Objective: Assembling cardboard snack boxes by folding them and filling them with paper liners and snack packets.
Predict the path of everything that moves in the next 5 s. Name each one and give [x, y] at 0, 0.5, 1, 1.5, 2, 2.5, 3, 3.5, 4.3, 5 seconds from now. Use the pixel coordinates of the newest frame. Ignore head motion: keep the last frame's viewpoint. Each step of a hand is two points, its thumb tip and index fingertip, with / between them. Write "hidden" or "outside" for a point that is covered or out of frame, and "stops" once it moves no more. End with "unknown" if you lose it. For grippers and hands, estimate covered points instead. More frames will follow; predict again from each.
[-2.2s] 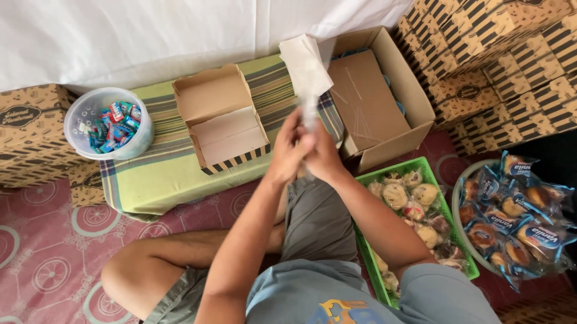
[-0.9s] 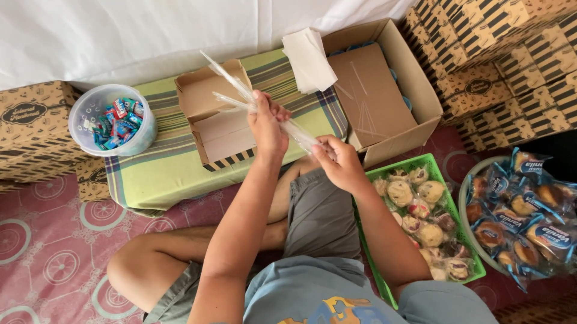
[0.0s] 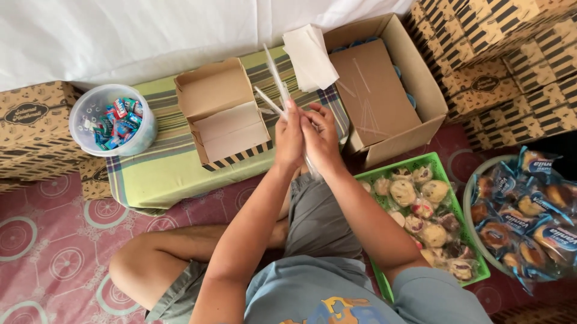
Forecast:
bundle of clear wrapped straws: [293, 121] [299, 176] [283, 160] [279, 153] [289, 157] [292, 160] [280, 151] [289, 161] [285, 141] [290, 141]
left hand: [290, 102]/[307, 119] [320, 151]/[312, 178] [277, 130]/[290, 144] [279, 123]/[287, 141] [285, 123]/[299, 136] [302, 131]/[306, 143] [280, 123]/[287, 132] [294, 131]/[299, 148] [281, 112]/[287, 128] [286, 116]/[292, 122]
right hand: [300, 119]/[296, 110] [318, 87]/[309, 91] [317, 105]/[304, 108] [300, 138]/[296, 140] [302, 125]/[293, 128] [304, 125]/[293, 123] [323, 167]/[323, 162] [299, 156]/[298, 142] [355, 153]/[337, 135] [349, 148]/[326, 132]

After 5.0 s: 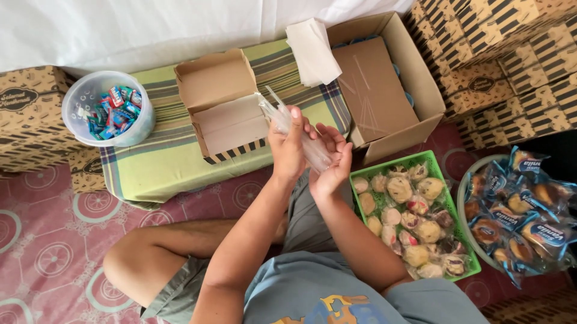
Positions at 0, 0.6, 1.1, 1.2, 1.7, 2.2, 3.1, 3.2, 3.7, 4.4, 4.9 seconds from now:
bundle of clear wrapped straws: [296, 135] [294, 133] [305, 156] [303, 150] [300, 144] [299, 140] [297, 140] stops
small bunch of clear straws: [366, 112] [366, 112] [366, 112] [366, 112] [372, 101] [379, 101] [373, 85] [367, 86] [368, 78] [358, 74] [355, 86]
left hand: [293, 108]/[299, 115] [308, 114]/[308, 142] [321, 133]/[315, 148] [319, 133]/[314, 148] [315, 131]/[309, 146] [311, 126]/[308, 143] [307, 124]/[306, 141] stops
right hand: [354, 144]/[332, 127] [351, 134]/[331, 104] [326, 118]/[296, 108] [349, 104]/[323, 97] [367, 110]/[375, 98] [376, 107]/[375, 101] [372, 90]/[370, 92] [366, 91]/[363, 93] [368, 85]/[366, 87] [352, 83]/[360, 74] [356, 89]/[359, 87]

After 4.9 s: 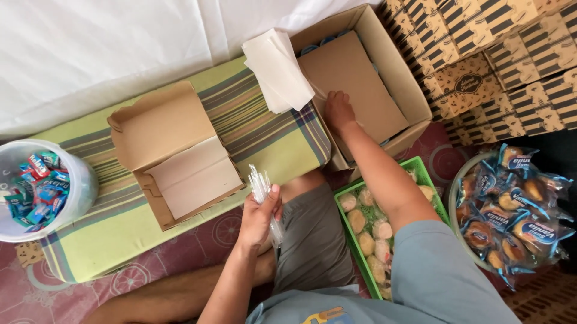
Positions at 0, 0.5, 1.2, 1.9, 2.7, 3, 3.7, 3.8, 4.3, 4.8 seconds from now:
bundle of clear wrapped straws: [265, 202] [263, 203] [261, 205] [262, 192] [255, 216] [250, 207] [261, 224] [261, 226] [256, 231] [262, 230]
small bunch of clear straws: [330, 101] [328, 99] [349, 75] [356, 60] [342, 126] [301, 205] [289, 249] [289, 242] [288, 232] [292, 231]
left hand: [275, 182]/[277, 203] [274, 184]/[275, 206] [272, 184]/[274, 206] [279, 182]/[282, 201] [266, 191]/[273, 223] [274, 193]/[267, 211] [296, 214]/[280, 224] [289, 213]/[280, 229] [282, 211]/[273, 234] [286, 209]/[278, 230]
right hand: [331, 103]/[334, 100] [329, 103]/[332, 101] [346, 82]/[346, 83] [352, 55]/[345, 63] [356, 111]/[344, 146] [307, 181]/[312, 209] [300, 208]/[296, 241] [300, 207]/[300, 238] [291, 205]/[298, 233] [295, 200]/[300, 230]

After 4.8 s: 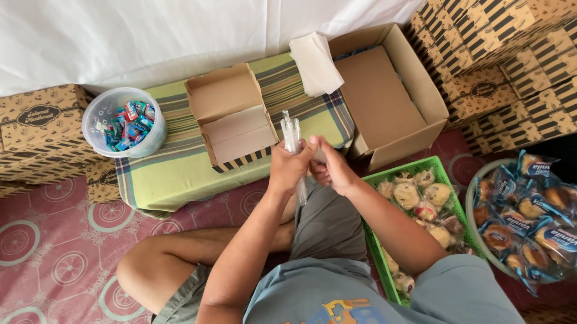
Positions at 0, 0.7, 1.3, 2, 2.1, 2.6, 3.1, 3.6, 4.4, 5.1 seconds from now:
bundle of clear wrapped straws: [294, 151] [292, 169] [298, 167] [273, 146] [273, 144] [278, 145] [279, 156] [285, 155] [291, 163] [274, 170]
small bunch of clear straws: [318, 155] [348, 131] [334, 129] [282, 138] hidden hidden hidden hidden hidden hidden
left hand: [315, 134]/[307, 153] [291, 140]/[300, 157] [294, 136]/[304, 152] [262, 139]/[288, 145] [261, 142]/[289, 142] [272, 143]/[291, 144] [280, 137]/[288, 146] [274, 128]/[284, 145] [303, 149]/[301, 163] [284, 152]/[282, 163]
right hand: [322, 135]/[324, 167] [367, 112]/[346, 143] [349, 115]/[327, 143] [281, 144]/[280, 145] [277, 147]/[276, 147] [292, 146]/[283, 129] [292, 145]/[293, 126] [349, 157]/[321, 131] [327, 121]/[303, 110] [370, 139]/[380, 109]

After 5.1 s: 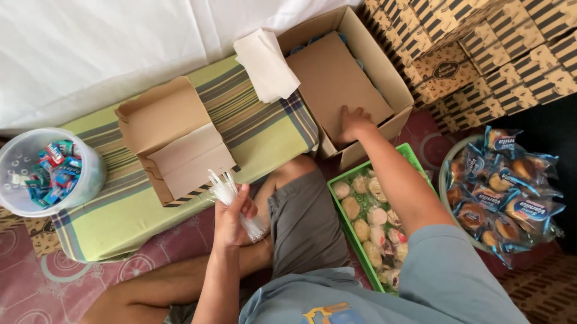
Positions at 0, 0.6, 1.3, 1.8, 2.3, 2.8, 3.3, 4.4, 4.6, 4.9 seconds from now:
bundle of clear wrapped straws: [234, 205] [228, 209] [221, 218] [230, 220] [238, 223] [234, 225] [238, 229] [318, 186] [325, 182] [313, 156]
flat brown cardboard sheet: [337, 86] [351, 40] [512, 86] outside [555, 297] [531, 290] [531, 299] [560, 292] stops
left hand: [243, 184]/[243, 195] [235, 189]/[235, 201] [225, 203]/[227, 207] [241, 209]/[241, 212] [251, 211]/[250, 214] [247, 214]/[245, 217] [249, 217]/[248, 218] [344, 179]/[333, 196] [351, 177]/[343, 186] [330, 143]/[337, 159]
right hand: [338, 141]/[346, 106] [376, 98]/[377, 83] [525, 150]/[551, 133] outside [537, 318]/[575, 323] [536, 302]/[548, 305] [527, 309]/[556, 316] [366, 192]/[353, 149] [355, 169]/[329, 137] [324, 183]/[334, 140]

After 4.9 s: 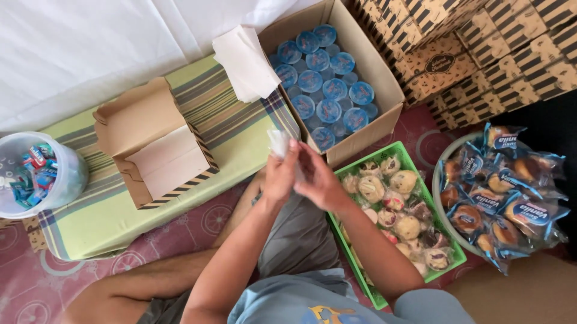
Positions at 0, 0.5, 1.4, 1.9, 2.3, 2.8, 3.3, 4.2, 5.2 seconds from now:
bundle of clear wrapped straws: [287, 155] [294, 145] [301, 37] [300, 42] [302, 49] stops
water cup with blue lid: [355, 120] [355, 120] [355, 120] [355, 120] [355, 120] [355, 120] [352, 119] [353, 119] [252, 245]
left hand: [298, 141]/[306, 157] [308, 139]/[313, 141] [303, 197]/[301, 184] [302, 193]/[301, 184] [299, 196]/[298, 186] [289, 218]/[289, 206] [241, 233]/[235, 224] [246, 239]/[241, 229] [267, 267]/[257, 245]
right hand: [293, 182]/[305, 138] [303, 171]/[294, 152] [312, 45]/[306, 32] [315, 44]/[301, 31] [320, 35]/[307, 20] [355, 117]/[362, 104] [343, 124]/[360, 113] [340, 126]/[359, 110] [248, 276]/[228, 229]

